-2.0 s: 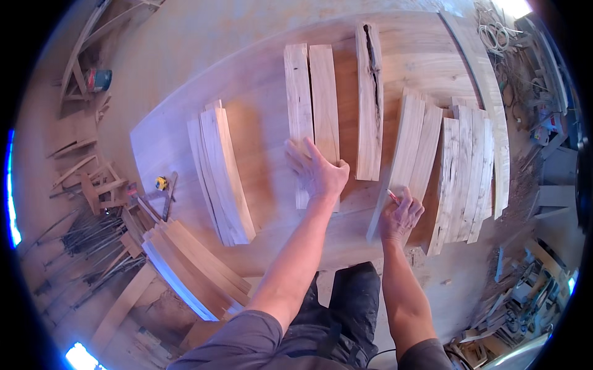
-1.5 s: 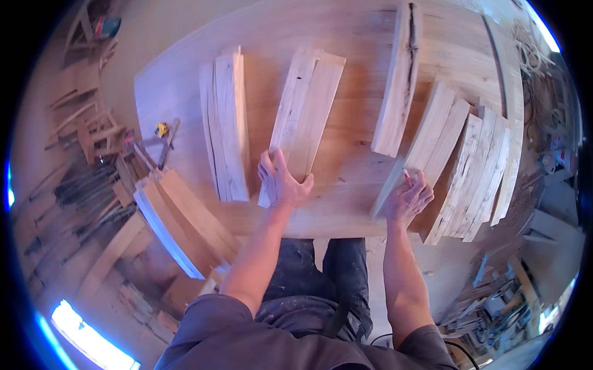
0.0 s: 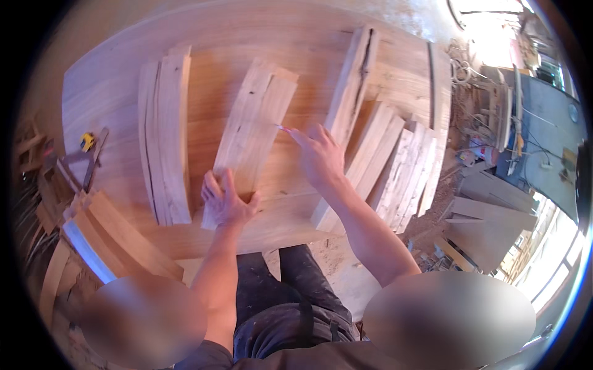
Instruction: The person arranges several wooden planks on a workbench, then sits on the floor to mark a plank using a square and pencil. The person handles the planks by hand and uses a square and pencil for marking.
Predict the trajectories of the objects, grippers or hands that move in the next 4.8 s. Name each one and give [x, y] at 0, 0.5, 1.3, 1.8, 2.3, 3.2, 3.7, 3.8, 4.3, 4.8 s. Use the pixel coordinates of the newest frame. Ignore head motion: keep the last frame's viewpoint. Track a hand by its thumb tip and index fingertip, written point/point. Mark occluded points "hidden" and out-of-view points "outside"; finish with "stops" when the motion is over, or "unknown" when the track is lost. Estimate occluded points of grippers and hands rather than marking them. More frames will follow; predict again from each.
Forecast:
red pencil: [284, 129] [345, 126] hidden hidden [292, 337] [297, 298] [344, 253] [356, 245] [376, 216] [397, 183]
plank with a long dark crack: [352, 88] [356, 89] [345, 212] [286, 294] [298, 317] [286, 250] [288, 185] [289, 185] [298, 178] [300, 185]
pale plank with a small dark knot: [237, 139] [241, 135] [235, 143] [230, 149] stops
pale curved plank: [259, 145] [262, 142] [254, 148] [250, 153] stops
left hand: [253, 194]/[228, 169] [252, 192]/[228, 166] [247, 179]/[226, 156] [276, 278]/[293, 281] [303, 308]/[303, 299] [293, 253]/[266, 232] [292, 187]/[279, 167] [293, 189]/[279, 170] [297, 189]/[285, 171] [301, 193]/[286, 176]
right hand: [309, 151]/[293, 132] [326, 146]/[362, 131] [344, 252]/[325, 240] [294, 316]/[277, 308] [290, 342]/[286, 332] [288, 303]/[287, 296] [333, 257]/[337, 249] [342, 251]/[346, 244] [380, 221]/[382, 215] [394, 194]/[400, 186]

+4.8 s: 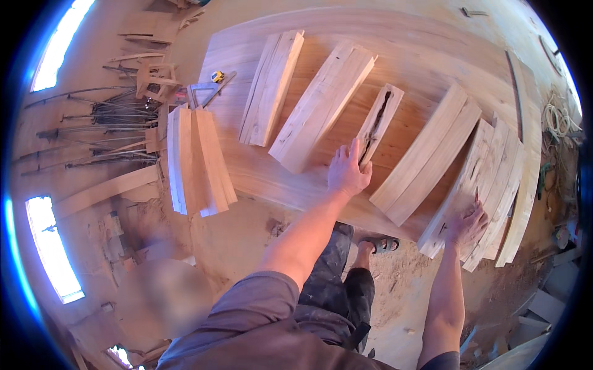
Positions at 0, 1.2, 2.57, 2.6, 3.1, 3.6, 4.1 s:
red pencil: [476, 196] [478, 200] [479, 209] [479, 208] [480, 204] [476, 204] [471, 203]
pale plank with a small dark knot: [312, 101] [298, 120] [303, 80] [302, 80] [309, 76] [305, 74] [316, 53]
pale curved plank: [331, 112] [318, 123] [319, 85] [320, 85] [334, 77] [321, 83] [331, 83]
left hand: [367, 164]/[355, 139] [296, 127]/[309, 124] [320, 86]/[303, 74] [323, 89]/[302, 74] [338, 101]/[331, 78] [327, 105]/[308, 73] [391, 131]/[365, 101]

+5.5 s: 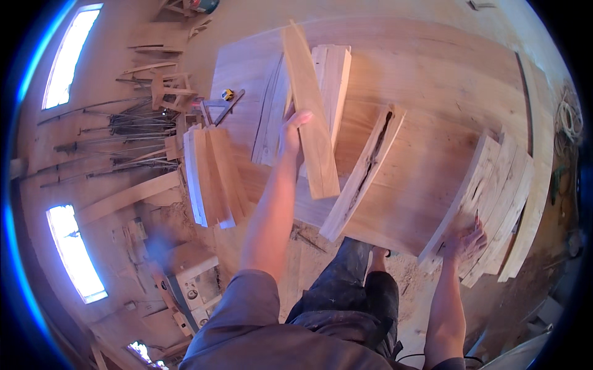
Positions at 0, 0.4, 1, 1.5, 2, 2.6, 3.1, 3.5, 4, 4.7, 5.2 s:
smooth curved plank: [295, 116] [290, 106] [286, 106] [279, 108] [278, 109] [271, 111] [271, 111] [271, 111] [274, 105] [284, 107] [289, 104]
smooth curved plank: [312, 113] [309, 103] [305, 101] [306, 104] [306, 104] [311, 97] [323, 94] [307, 102] stops
left hand: [305, 115]/[304, 106] [319, 112]/[280, 101] [314, 137]/[280, 136] [292, 139]/[279, 138] [282, 142]/[284, 141] [333, 144]/[314, 139] [351, 142]/[334, 129] [304, 147]/[283, 143] [292, 140]/[274, 141] [326, 129]/[288, 116] [316, 121]/[282, 111]

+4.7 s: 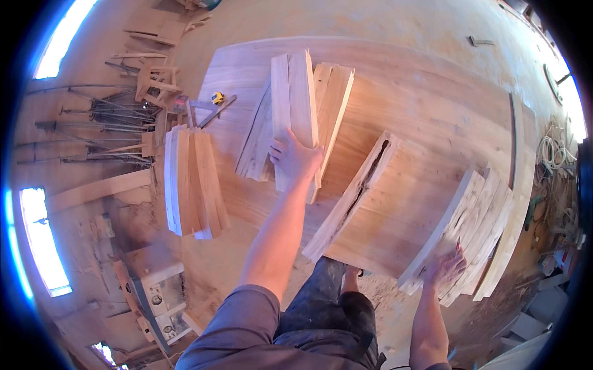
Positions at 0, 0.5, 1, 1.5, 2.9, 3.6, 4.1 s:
red pencil: [459, 244] [455, 243] [457, 240] [417, 309] [389, 283] [367, 269] [383, 286]
plank with a long dark crack: [353, 195] [353, 195] [353, 195] [354, 189] [359, 179] stops
smooth curved plank: [282, 120] [286, 118] [295, 123] stops
knotty plank with short dark slits: [448, 229] [448, 229] [448, 229] [448, 229] [432, 229] [428, 217] [439, 226]
left hand: [319, 148]/[282, 130] [309, 138]/[276, 124] [360, 202]/[344, 174] [357, 201]/[335, 169] [364, 188]/[346, 158] stops
right hand: [452, 254]/[460, 249] [447, 254]/[457, 245] [450, 255]/[458, 246] [410, 304]/[413, 300] [381, 272]/[400, 272] [362, 268]/[395, 269] [388, 278]/[384, 268]

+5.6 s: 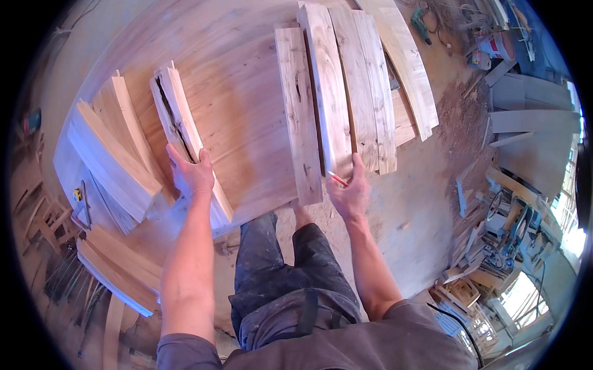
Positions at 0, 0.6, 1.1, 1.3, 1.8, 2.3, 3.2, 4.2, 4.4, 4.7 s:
red pencil: [338, 179] [356, 190] [370, 198] [344, 204] [369, 170] [361, 166] hidden [377, 181] [382, 186] [363, 192]
knotty curved plank: [330, 92] [345, 121] [331, 115] [328, 113] [311, 112] stops
knotty curved plank: [359, 88] [359, 88] [359, 88] [359, 88] [357, 91] [349, 89] [359, 118] [352, 104] [354, 105] [347, 107]
right hand: [337, 177]/[355, 157] [370, 191]/[345, 185] [350, 198]/[361, 178] [329, 202]/[349, 180] [354, 166]/[354, 168] [340, 170]/[368, 160] [378, 178]/[354, 168] [377, 184]/[356, 169] [374, 189]/[362, 169] [357, 188]/[384, 171]

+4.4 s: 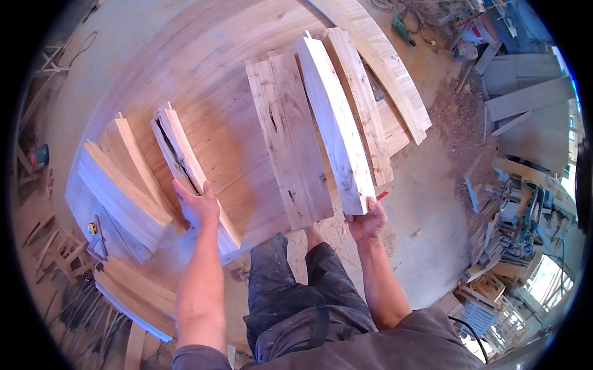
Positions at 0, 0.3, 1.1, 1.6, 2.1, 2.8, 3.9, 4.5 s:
red pencil: [381, 196] [363, 205] [365, 191] [341, 136] [329, 113] [346, 176] [388, 275] [442, 242]
plank with a long dark crack: [194, 179] [193, 182] [195, 178] [193, 178] [195, 179] [190, 187] [370, 229] [442, 189]
knotty curved plank: [339, 123] [334, 125] [334, 117] [334, 114] [335, 114] [343, 107] stops
narrow knotty plank: [363, 106] [363, 106] [363, 106] [363, 106] [358, 95] [363, 100] [363, 100] [362, 104]
left hand: [205, 181]/[172, 180] [203, 185]/[172, 183] [211, 181]/[178, 180] [209, 181]/[176, 179] [212, 182]/[179, 179] [196, 187]/[176, 182] [357, 211]/[362, 203] [375, 145]/[326, 136]
right hand: [372, 200]/[359, 183] [356, 201]/[381, 182] [356, 198]/[375, 175] [340, 141]/[350, 115] [336, 122]/[335, 98] [342, 176]/[342, 163] [376, 295]/[383, 270] [427, 251]/[422, 230]

